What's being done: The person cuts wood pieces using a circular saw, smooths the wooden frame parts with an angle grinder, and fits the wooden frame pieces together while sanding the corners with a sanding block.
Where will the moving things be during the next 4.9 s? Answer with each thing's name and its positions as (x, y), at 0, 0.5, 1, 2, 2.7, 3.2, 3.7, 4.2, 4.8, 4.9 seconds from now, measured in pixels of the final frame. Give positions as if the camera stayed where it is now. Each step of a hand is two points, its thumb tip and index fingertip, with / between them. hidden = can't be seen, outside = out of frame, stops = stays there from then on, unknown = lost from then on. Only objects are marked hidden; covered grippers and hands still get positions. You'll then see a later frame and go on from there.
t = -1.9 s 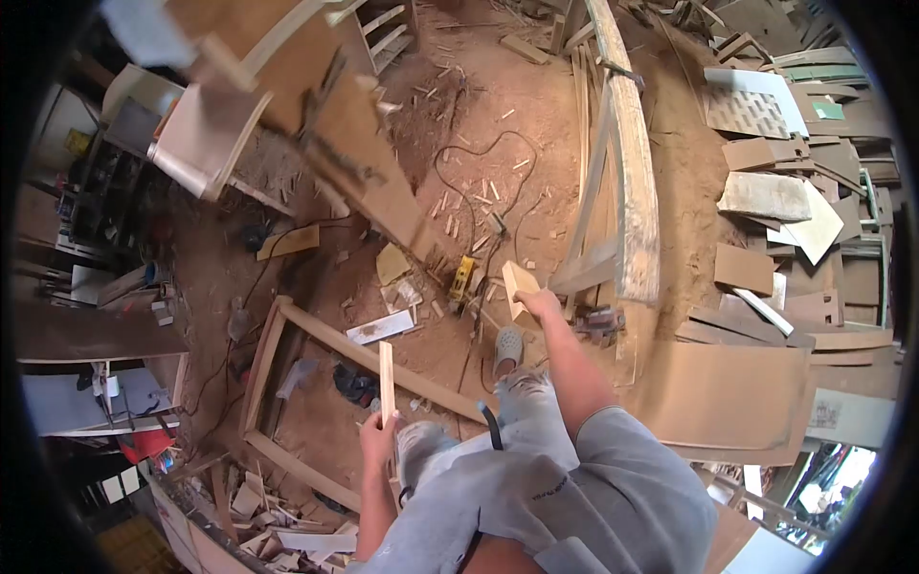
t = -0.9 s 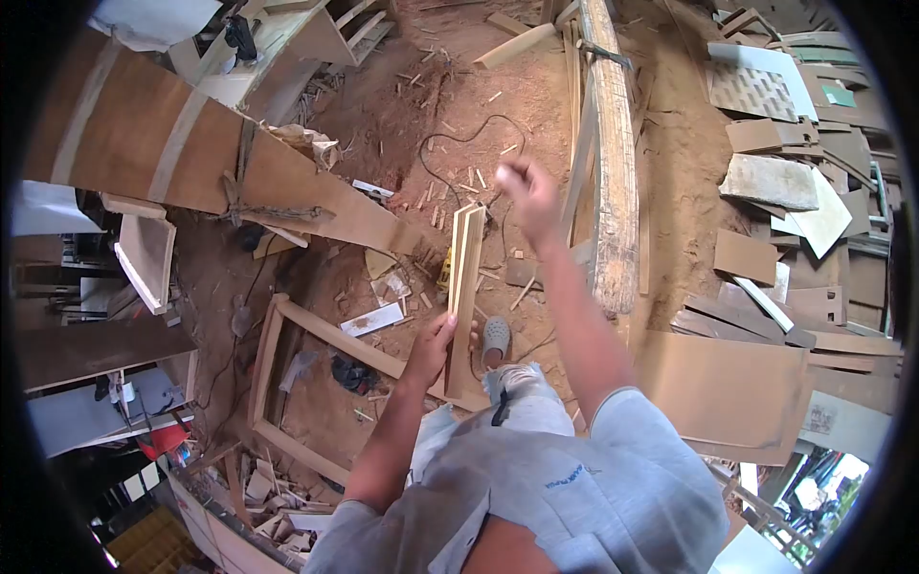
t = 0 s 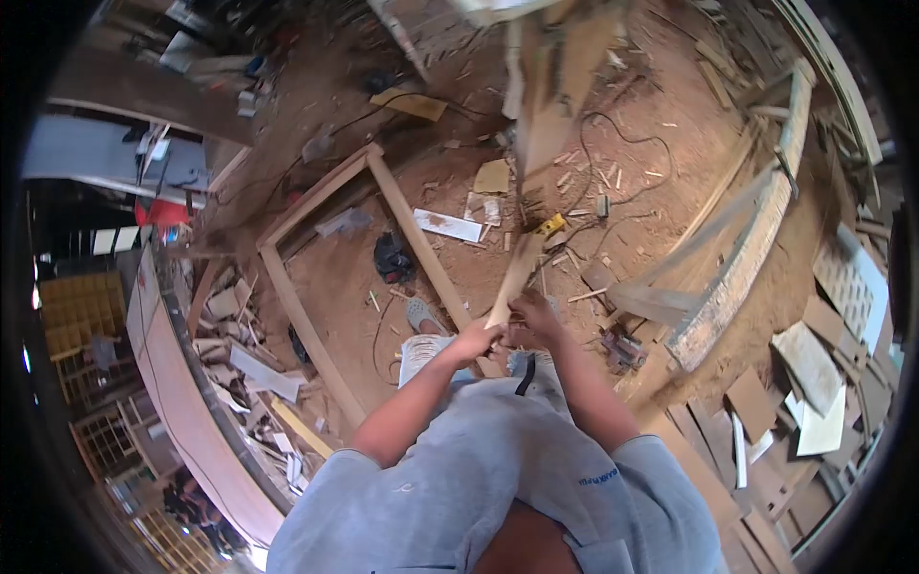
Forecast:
yellow angle grinder: (547, 230) (547, 230) (543, 234) (388, 287) (409, 482) (372, 501) (380, 486) (379, 485) (393, 477) (397, 476)
short narrow wood slat: (513, 284) (448, 220) (443, 179) (443, 179) hidden hidden hidden hidden hidden hidden
short wide wood piece: (526, 267) (441, 215) (433, 205) (433, 205) hidden hidden hidden hidden hidden hidden
long pale plywood strip: (457, 458) (457, 458) (457, 458) (457, 458) (457, 458) (457, 458) (457, 458) (457, 458) (488, 482) (505, 489)
left hand: (504, 325)/(506, 331) (424, 249)/(426, 261) (455, 306)/(451, 301) (378, 330)/(388, 312) (360, 463)/(381, 462) (355, 480)/(365, 481) (382, 481)/(384, 473) (421, 476)/(426, 480) (465, 500)/(474, 502) (475, 506)/(483, 514)
right hand: (512, 299)/(512, 291) (504, 312)/(506, 311) (532, 237)/(527, 226) (364, 287)/(373, 281) (411, 486)/(416, 484) (376, 508)/(376, 506) (383, 501)/(382, 498) (384, 493)/(380, 491) (397, 486)/(393, 483) (402, 486)/(397, 483)

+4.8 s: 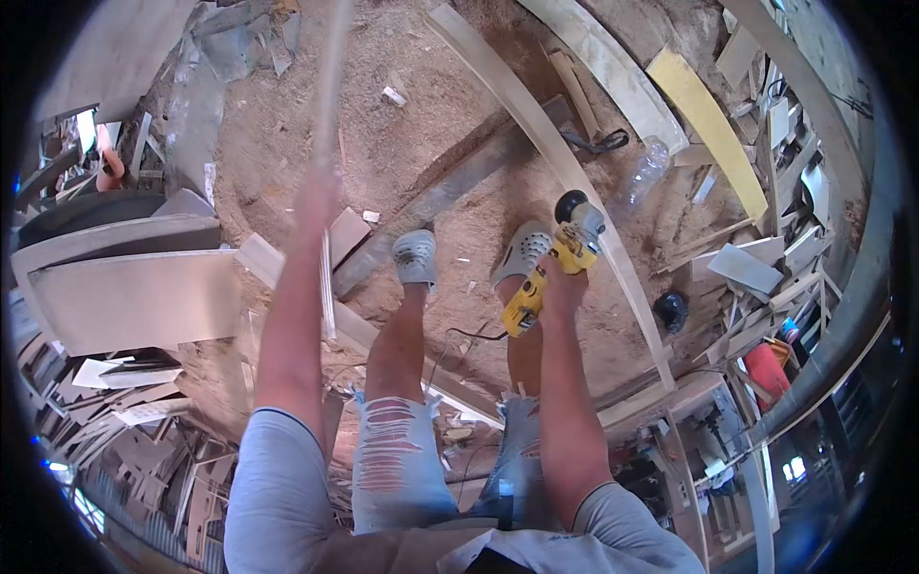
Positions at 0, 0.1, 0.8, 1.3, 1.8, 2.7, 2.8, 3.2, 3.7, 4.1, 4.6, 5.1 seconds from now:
yellow angle grinder: (554, 267) (544, 254) (464, 76) (445, 59) (461, 78) (493, 116) (509, 139) (541, 192) (573, 237) (597, 276) (619, 310) (631, 328)
long pale plywood strip: (324, 158) (284, 159) (261, 131) stops
left hand: (338, 173)/(316, 163) (306, 155)/(274, 138) (456, 38)/(452, 67) (435, 17)/(438, 48) (459, 37)/(449, 69) (501, 83)/(481, 107) (517, 111)/(495, 131) (561, 169)/(531, 183) (596, 227)/(562, 228) (615, 271)/(586, 269) (635, 310)/(610, 307) (646, 331)/(623, 322)
right hand: (543, 258)/(557, 248) (530, 245)/(545, 233) (442, 67)/(475, 64) (421, 47)/(447, 49) (439, 63)/(473, 61) (478, 104)/(504, 111) (496, 125)/(517, 134) (532, 182)/(552, 183) (567, 228)/(580, 233) (599, 268)/(601, 275) (618, 305)/(616, 308) (630, 326)/(628, 329)

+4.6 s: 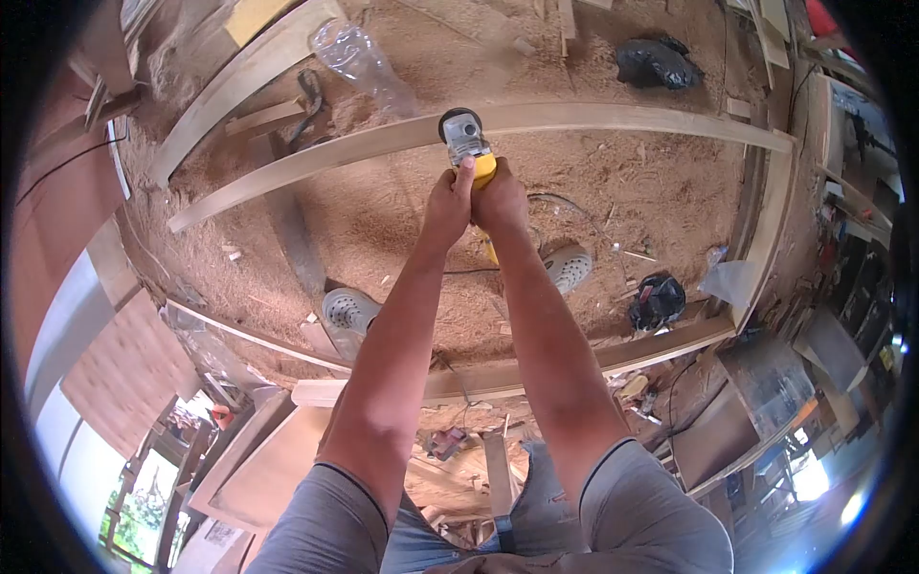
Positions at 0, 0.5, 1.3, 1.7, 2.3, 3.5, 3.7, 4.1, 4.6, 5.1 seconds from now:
yellow angle grinder: (478, 175) (553, 161) (663, 155) (689, 154) (718, 153) (780, 163) (784, 164) (792, 171) (791, 188) (788, 182)
long brownish wood strip: hidden hidden (778, 226) (778, 226) (778, 226) (778, 226) (778, 226) (778, 226) (795, 231) (801, 212)
left hand: (468, 157)/(470, 185) (555, 143)/(542, 165) (672, 142)/(640, 154) (699, 143)/(668, 156) (730, 147)/(703, 152) (791, 159)/(767, 159) (794, 160)/(773, 163) (817, 175)/(815, 167) (800, 193)/(800, 190) (790, 170)/(776, 174)
right hand: (464, 174)/(489, 171) (542, 161)/(563, 162) (660, 153)/(666, 160) (692, 153)/(692, 161) (719, 158)/(719, 161) (784, 162)/(777, 169) (786, 164)/(781, 170) (794, 168)/(788, 173) (795, 180)/(790, 184) (791, 179)/(787, 178)

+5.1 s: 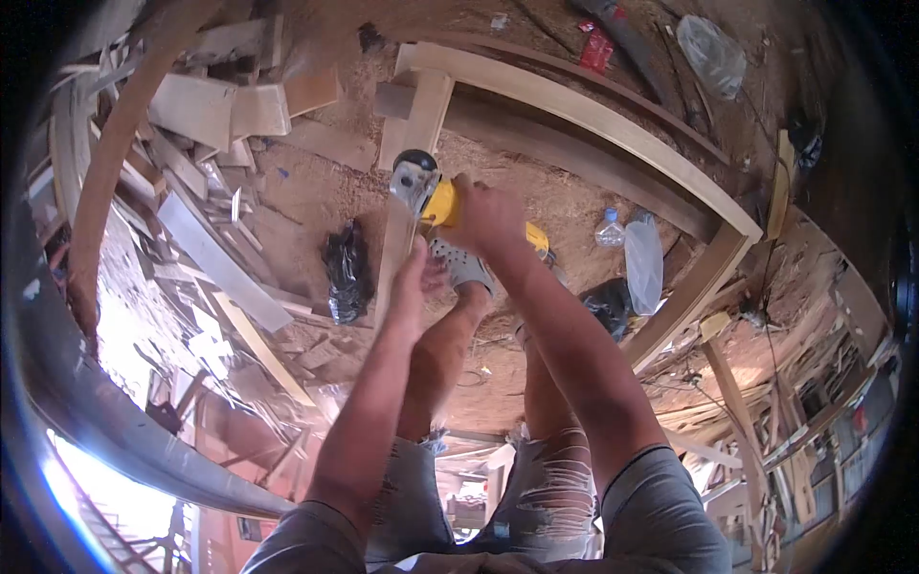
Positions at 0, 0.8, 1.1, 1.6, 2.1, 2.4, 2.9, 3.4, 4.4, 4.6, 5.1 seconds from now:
yellow angle grinder: (457, 205) (451, 137) (464, 111) (480, 92) (444, 150) (464, 104) (519, 119) (572, 154) (456, 122) (442, 173) (462, 104)
left hand: (416, 240)/(430, 253) (420, 140)/(458, 142) (430, 103)/(465, 117) (448, 73)/(469, 97) (418, 157)/(452, 158) (431, 98)/(461, 121) (499, 91)/(509, 125) (571, 131)/(558, 149) (428, 121)/(455, 129) (419, 181)/(453, 180) (431, 102)/(463, 114)
right hand: (438, 227)/(459, 186) (433, 159)/(470, 131) (442, 126)/(480, 107) (451, 95)/(492, 84) (431, 174)/(464, 143) (441, 118)/(481, 104) (495, 112)/(531, 116) (550, 142)/(577, 146) (437, 140)/(474, 123) (431, 194)/(463, 167) (444, 122)/(479, 104)

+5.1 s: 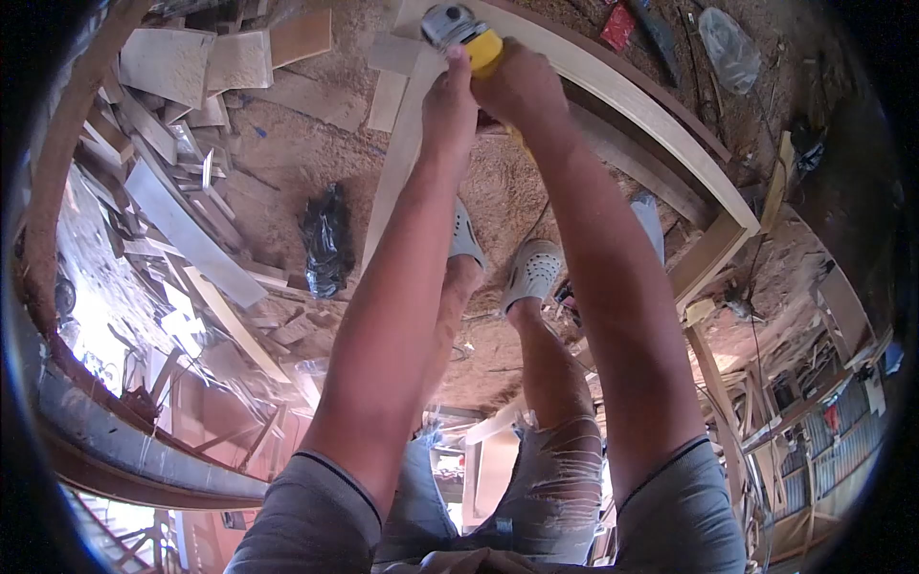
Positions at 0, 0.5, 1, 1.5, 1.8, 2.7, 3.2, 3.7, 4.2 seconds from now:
yellow angle grinder: (481, 57) (578, 85) (504, 65) (522, 74) (605, 143) (692, 211) (713, 227) (605, 143) (666, 174)
left hand: (450, 48)/(478, 69) (441, 15)/(403, 26) (446, 77)/(451, 82) (523, 64)/(506, 94) (624, 131)/(587, 146) (712, 211)/(678, 212) (733, 229)/(699, 222) (606, 131)/(584, 141) (680, 181)/(646, 183)
right hand: (460, 75)/(499, 60) (552, 65)/(578, 63) (476, 87)/(525, 70) (506, 76)/(540, 84) (595, 126)/(617, 136) (687, 198)/(690, 204) (709, 213)/(709, 217) (600, 139)/(616, 144) (657, 174)/(668, 183)

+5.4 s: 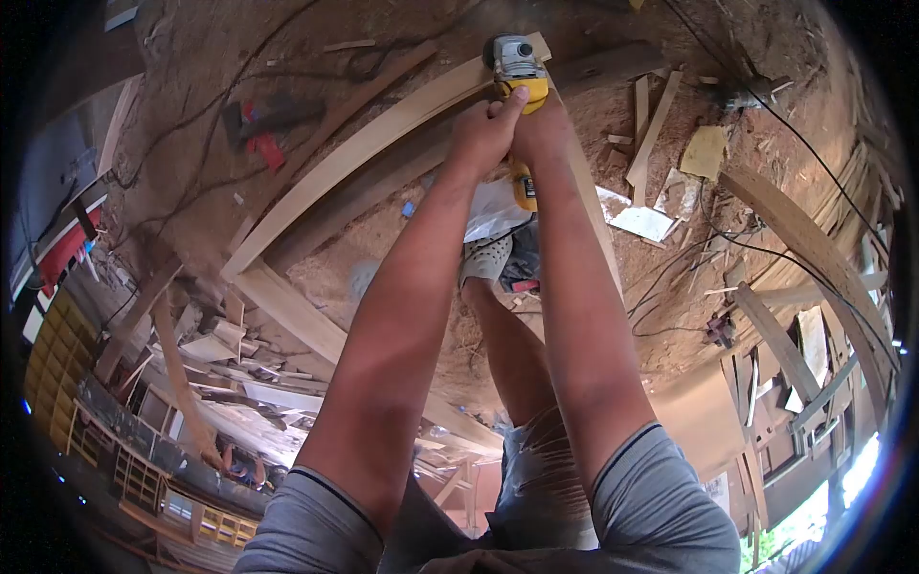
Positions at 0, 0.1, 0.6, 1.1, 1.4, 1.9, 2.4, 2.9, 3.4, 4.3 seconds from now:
yellow angle grinder: (523, 108) (530, 108) (528, 109) (509, 110) (536, 120) (558, 189) (538, 101) (474, 123) (562, 189) (586, 284)
left hand: (524, 89)/(508, 129) (531, 87)/(515, 122) (533, 88)/(515, 118) (510, 99)/(495, 129) (544, 108)/(521, 136) (576, 184)/(536, 199) (545, 79)/(523, 105) (470, 118)/(477, 139) (575, 182)/(538, 192) (604, 293)/(569, 276)
right hand: (495, 101)/(533, 99) (503, 98)/(542, 98) (508, 98)/(537, 101) (498, 102)/(524, 110) (530, 109)/(549, 114) (543, 173)/(566, 181) (533, 86)/(551, 94) (465, 127)/(498, 127) (559, 177)/(571, 185) (579, 271)/(589, 273)

